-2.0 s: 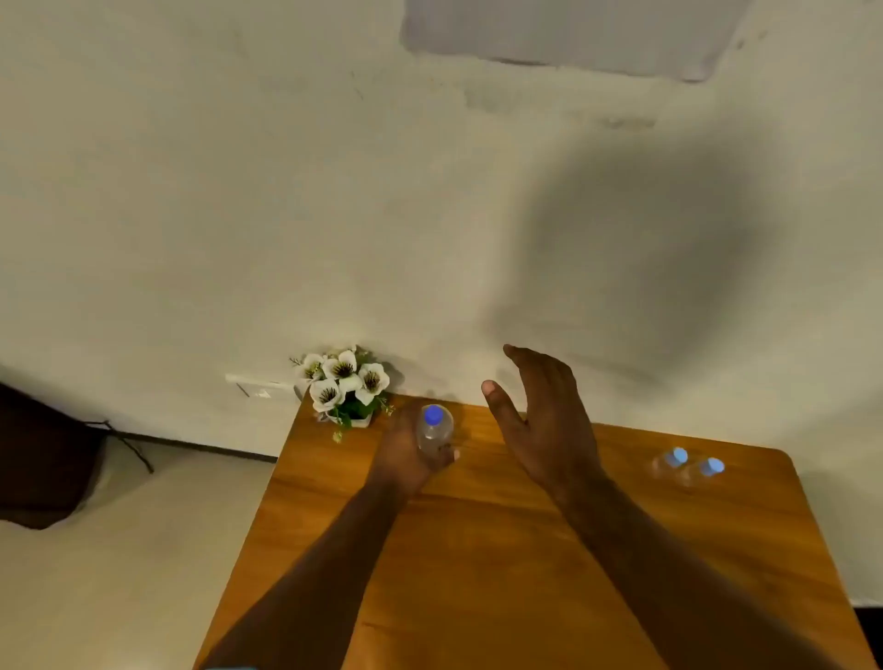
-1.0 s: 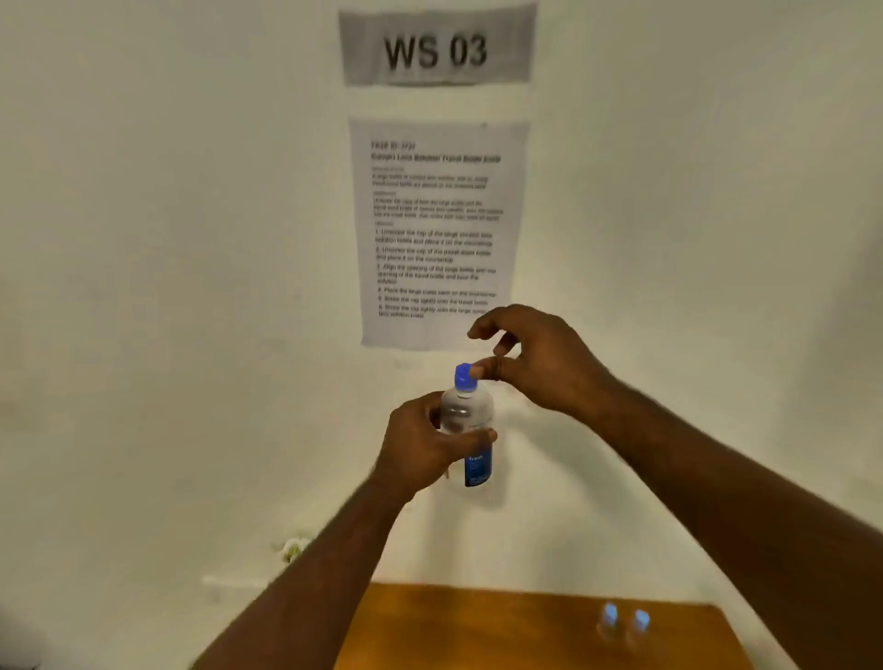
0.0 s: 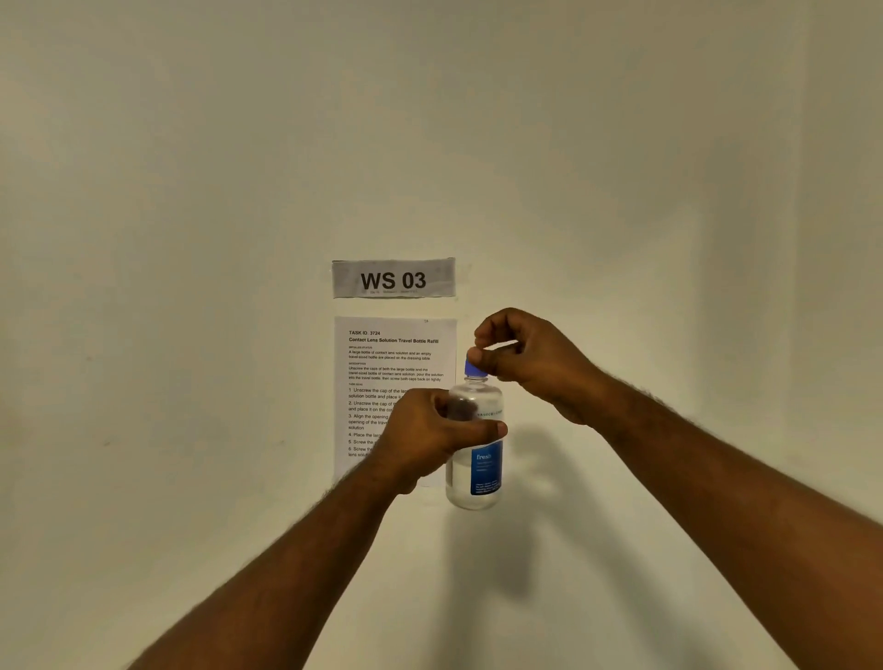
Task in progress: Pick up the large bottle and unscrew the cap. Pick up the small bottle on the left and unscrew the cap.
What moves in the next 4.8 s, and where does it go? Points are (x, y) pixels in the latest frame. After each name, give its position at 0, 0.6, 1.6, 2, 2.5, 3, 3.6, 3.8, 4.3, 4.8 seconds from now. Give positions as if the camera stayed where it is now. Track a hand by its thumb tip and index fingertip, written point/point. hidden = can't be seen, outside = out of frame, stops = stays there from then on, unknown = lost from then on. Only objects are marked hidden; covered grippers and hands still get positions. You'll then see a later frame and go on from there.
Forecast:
large clear bottle with blue label: (473, 445) (473, 449) (472, 463) (448, 503) outside outside outside outside outside outside
dark blue cap: (475, 365) (472, 365) (475, 377) (461, 404) (409, 631) outside outside stops
left hand: (497, 423)/(474, 395) (497, 424)/(473, 397) (497, 442)/(471, 417) (469, 489)/(445, 438) outside/(357, 638) outside outside outside outside outside
right hand: (469, 354)/(479, 338) (458, 361)/(469, 346) (454, 379)/(462, 358) (460, 409)/(450, 392) (404, 650)/(407, 615) outside outside outside outside outside

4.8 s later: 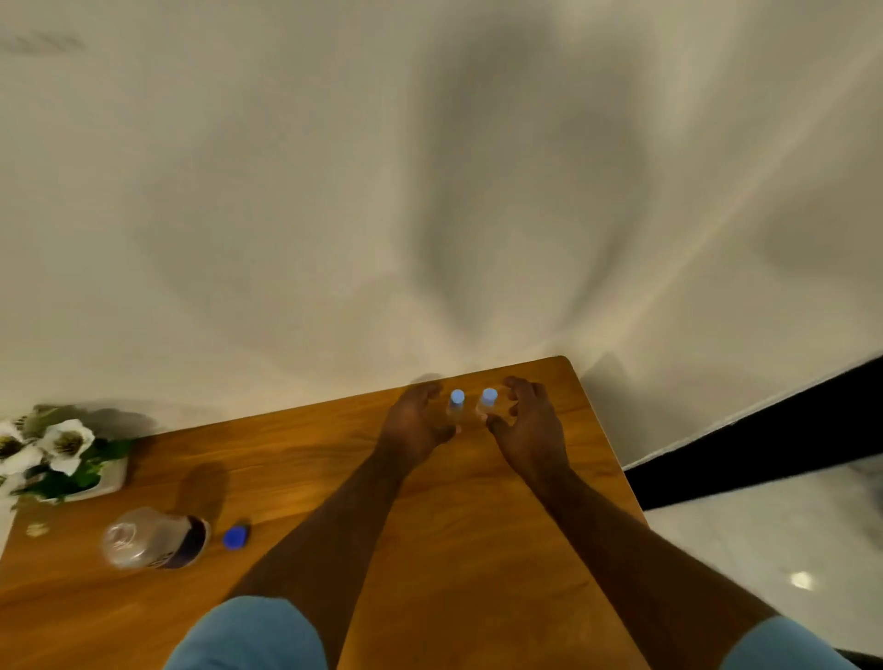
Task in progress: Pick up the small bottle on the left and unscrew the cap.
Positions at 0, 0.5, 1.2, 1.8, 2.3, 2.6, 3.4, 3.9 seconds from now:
small clear bottle: (455, 413) (449, 416) (339, 613) (325, 629) (290, 572) (197, 468) hidden hidden
light blue cap: (457, 398) (450, 400) (340, 592) (324, 610) (289, 545) (189, 421) hidden hidden
small clear bottle: (486, 412) (482, 417) (394, 590) (405, 600) (403, 589) stops
light blue cap: (488, 397) (483, 402) (390, 575) (403, 586) (400, 592) stops
left hand: (461, 433)/(438, 387) (458, 420)/(440, 398) (344, 621)/(334, 583) (335, 640)/(317, 587) (304, 584)/(288, 547) (216, 489)/(200, 450) unknown
right hand: (481, 412)/(504, 380) (475, 415)/(483, 398) (381, 600)/(390, 556) (390, 615)/(405, 563) (368, 611)/(401, 497) (208, 492)/(259, 353) unknown

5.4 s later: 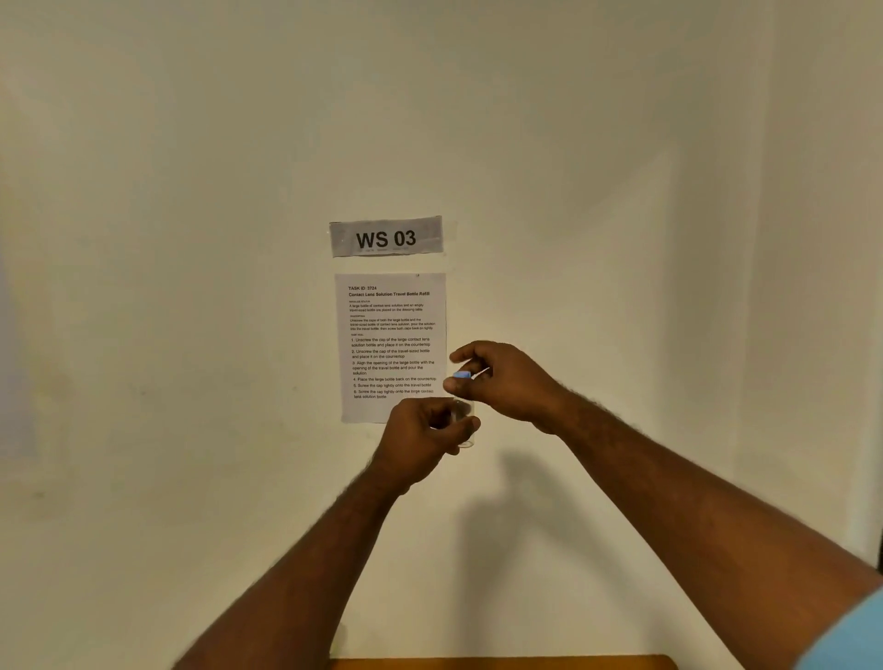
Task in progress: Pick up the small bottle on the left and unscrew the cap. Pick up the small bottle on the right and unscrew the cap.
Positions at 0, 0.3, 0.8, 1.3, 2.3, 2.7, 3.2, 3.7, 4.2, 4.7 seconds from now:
small clear bottle: (462, 420) (457, 447) (394, 662) outside outside stops
light blue cap: (462, 380) (475, 371) (448, 616) outside outside stops
small clear bottle: outside outside outside outside outside outside outside (478, 488) (479, 387) (486, 372)
light blue cap: outside outside outside outside outside outside outside (476, 466) (479, 358) (485, 341)
left hand: (471, 419)/(469, 413) (466, 451)/(463, 447) outside outside outside outside outside (487, 501)/(477, 495) (488, 393)/(478, 389) (496, 377)/(488, 372)
right hand: (446, 381)/(452, 362) (460, 376)/(467, 371) (438, 637)/(440, 605) outside outside outside outside (484, 454)/(488, 446) (467, 357)/(483, 353) (491, 333)/(495, 335)

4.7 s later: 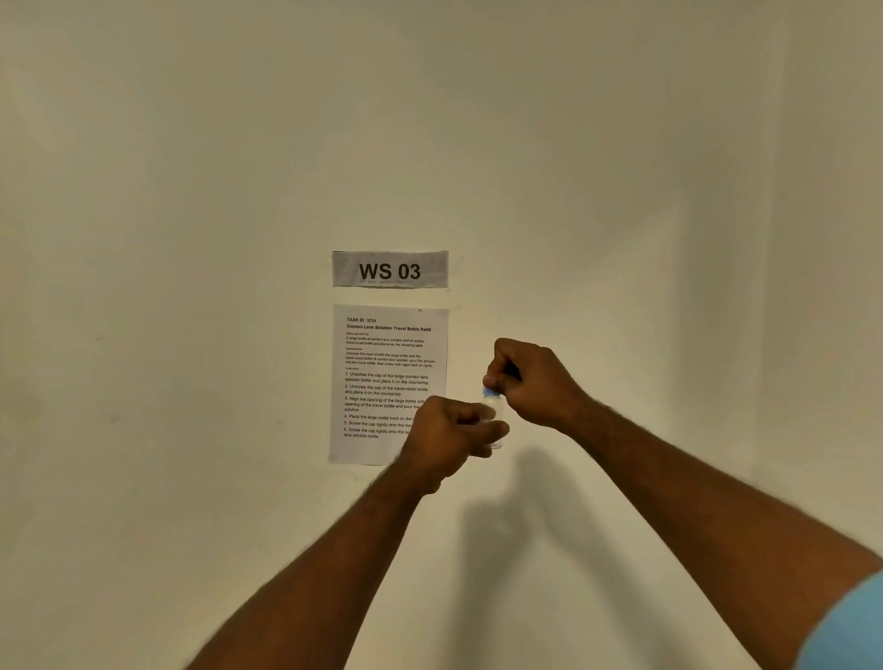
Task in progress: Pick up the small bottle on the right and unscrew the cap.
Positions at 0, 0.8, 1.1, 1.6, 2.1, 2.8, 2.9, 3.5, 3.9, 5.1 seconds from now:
small clear bottle: (490, 420) (485, 423) (483, 424) (485, 425) (490, 427) (486, 434) (485, 437) (477, 637) outside outside
light blue cap: (491, 388) (487, 384) (483, 385) (486, 387) (492, 389) (486, 394) (487, 396) (520, 583) outside outside
left hand: (501, 427)/(491, 420) (494, 430)/(489, 424) (491, 430)/(487, 418) (492, 432)/(489, 418) (498, 435)/(492, 423) (492, 443)/(487, 433) (493, 446)/(488, 436) (484, 664)/(478, 635) outside outside
right hand: (497, 379)/(501, 381) (474, 385)/(488, 394) (477, 388)/(465, 367) (491, 386)/(480, 366) (485, 385)/(486, 365) (482, 394)/(482, 370) (483, 398)/(479, 382) (519, 593)/(527, 584) outside outside

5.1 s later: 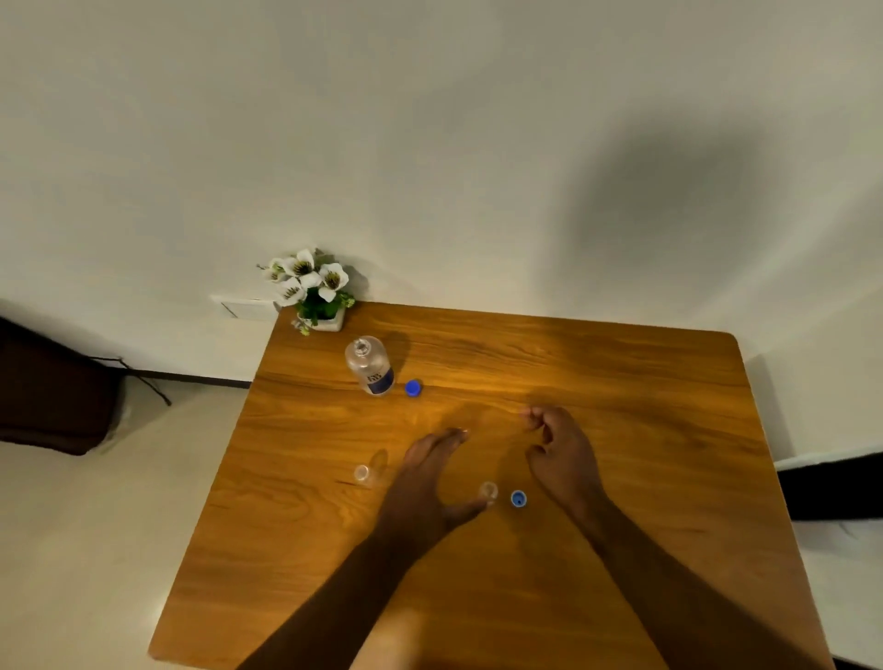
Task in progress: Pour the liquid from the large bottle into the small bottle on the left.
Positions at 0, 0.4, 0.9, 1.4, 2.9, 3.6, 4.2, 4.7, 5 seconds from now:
large clear bottle with blue label: (370, 366) (370, 366) (371, 359) (427, 299) hidden hidden hidden hidden hidden
small clear bottle: (366, 475) (366, 475) (366, 473) (363, 369) hidden hidden hidden hidden hidden
left hand: (492, 501)/(463, 426) (376, 492)/(335, 435) (375, 482)/(366, 456) (375, 383)/(370, 362) unknown
right hand: (531, 452)/(522, 415) (385, 399)/(401, 347) (352, 384)/(370, 342) (395, 312)/(428, 254) unknown

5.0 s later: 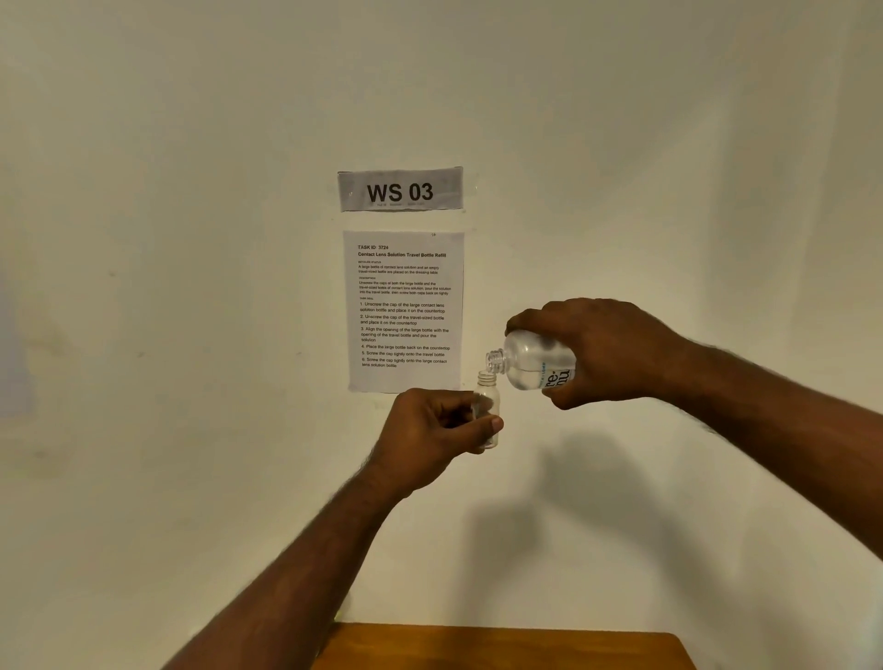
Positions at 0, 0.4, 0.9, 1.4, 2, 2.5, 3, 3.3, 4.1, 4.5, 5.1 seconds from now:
left hand: (496, 420)/(494, 405) (492, 421)/(490, 406) (491, 422)/(490, 408) (486, 423)/(485, 412) (487, 421)/(483, 414) (486, 422)/(482, 415) (486, 422)/(485, 410) (485, 423)/(484, 409) (484, 424)/(482, 410) stops

